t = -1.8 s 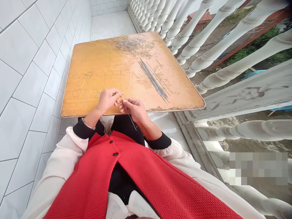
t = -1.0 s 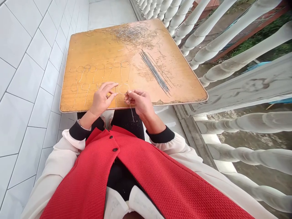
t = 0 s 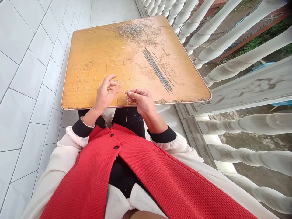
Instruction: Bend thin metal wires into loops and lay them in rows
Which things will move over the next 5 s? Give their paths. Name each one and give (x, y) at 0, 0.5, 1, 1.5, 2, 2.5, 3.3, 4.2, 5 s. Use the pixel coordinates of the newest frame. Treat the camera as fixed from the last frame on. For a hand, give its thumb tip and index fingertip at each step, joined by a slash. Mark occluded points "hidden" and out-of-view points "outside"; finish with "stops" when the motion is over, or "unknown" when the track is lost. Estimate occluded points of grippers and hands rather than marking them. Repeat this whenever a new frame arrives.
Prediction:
thin looped metal wire: (127, 101) (130, 96) (126, 89) (126, 89) (126, 89) (126, 89) (132, 95) (131, 96) (132, 93)
left hand: (122, 85)/(120, 82) (112, 85)/(112, 84) (122, 102)/(123, 96) (128, 112)/(131, 102) (118, 105)/(124, 104) (124, 107)/(125, 108) (126, 118)/(135, 121) (132, 98)/(132, 99) (133, 105)/(133, 102)
right hand: (125, 94)/(127, 96) (125, 86)/(129, 87) (136, 90)/(134, 82) (129, 95)/(123, 85) (134, 89)/(128, 91) (136, 88)/(132, 89) (129, 85)/(131, 89) (126, 85)/(131, 87) (127, 84)/(133, 85)

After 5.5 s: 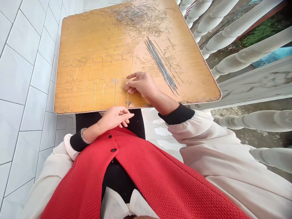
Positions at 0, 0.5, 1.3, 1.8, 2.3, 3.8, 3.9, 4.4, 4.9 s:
left hand: (133, 115)/(130, 117) (123, 106)/(120, 111) (118, 80)/(123, 82) (113, 76)/(121, 75) (114, 85)/(121, 77) (125, 92)/(124, 75) (125, 91)/(125, 77) (122, 86)/(122, 91) (120, 88)/(121, 91)
right hand: (124, 84)/(127, 79) (130, 79)/(128, 80) (125, 101)/(122, 99) (126, 100)/(124, 96) (120, 101)/(120, 87) (128, 90)/(121, 80) (128, 89)/(121, 80) (128, 82)/(124, 85) (127, 81)/(124, 84)

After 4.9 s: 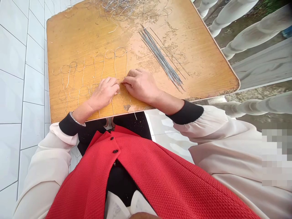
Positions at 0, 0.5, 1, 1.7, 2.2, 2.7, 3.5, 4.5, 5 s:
thin looped metal wire: (128, 96) (126, 97) (127, 97) (122, 97) (121, 94) stops
left hand: (115, 90)/(117, 93) (116, 89)/(116, 90) (118, 87)/(118, 89) (116, 84)/(118, 85) (110, 87)/(117, 80) (112, 91)/(117, 84) (93, 65)/(98, 62) (122, 53)/(125, 54) (116, 46)/(119, 47)
right hand: (122, 82)/(120, 85) (123, 82)/(121, 85) (131, 90)/(123, 87) (129, 92)/(123, 94) (124, 92)/(118, 84) (126, 93)/(117, 82) (128, 44)/(128, 48) (127, 49)/(125, 52) (129, 49)/(127, 49)

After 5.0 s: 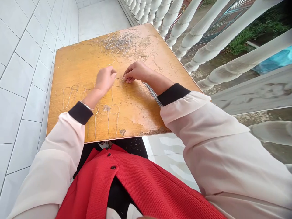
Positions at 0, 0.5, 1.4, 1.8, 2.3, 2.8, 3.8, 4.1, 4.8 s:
thin looped metal wire: (126, 85) (122, 81) (126, 80) (124, 83) (122, 83) (123, 81) (129, 84) (131, 85) (130, 90)
left hand: (115, 75)/(117, 76) (115, 86)/(118, 80) (114, 78)/(119, 76) (107, 65)/(114, 60) (79, 70)/(83, 67) (79, 74)/(82, 72) unknown
right hand: (125, 78)/(124, 78) (123, 83)/(120, 78) (128, 81)/(123, 77) (129, 81)/(123, 79) (127, 80)/(125, 82) (123, 81)/(126, 81) unknown

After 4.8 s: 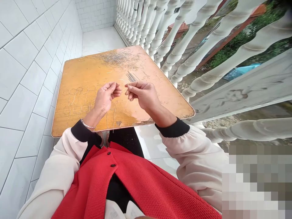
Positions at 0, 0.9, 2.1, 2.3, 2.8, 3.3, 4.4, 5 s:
thin looped metal wire: (125, 88) (122, 93) (119, 90) (120, 90) (122, 92) (122, 92) (120, 89) (120, 88)
left hand: (115, 83)/(117, 86) (119, 93)/(119, 95) (114, 92)/(117, 95) (113, 92)/(116, 96) (118, 92)/(119, 97) (116, 89)/(116, 92) unknown
right hand: (123, 86)/(126, 88) (121, 91)/(123, 92) (123, 91)/(121, 95) (124, 91)/(123, 95) (126, 91)/(122, 94) (124, 90)/(121, 93) (122, 90)/(120, 93) (127, 90)/(121, 89)

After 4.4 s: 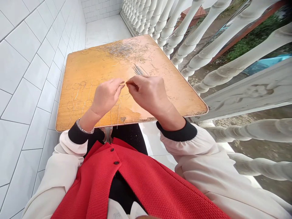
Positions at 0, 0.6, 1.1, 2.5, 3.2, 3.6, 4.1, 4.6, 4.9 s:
thin looped metal wire: (125, 83) (126, 82) (127, 84) (122, 86) (128, 83) (127, 83) (124, 90) (126, 105) (124, 95)
right hand: (128, 84)/(125, 88) (133, 84)/(126, 84) (130, 84)/(126, 84) (125, 90)/(120, 94) (126, 89)/(124, 96) (124, 94)/(122, 97) (124, 91)/(123, 93) (122, 93)/(121, 96) (124, 93)/(120, 96)

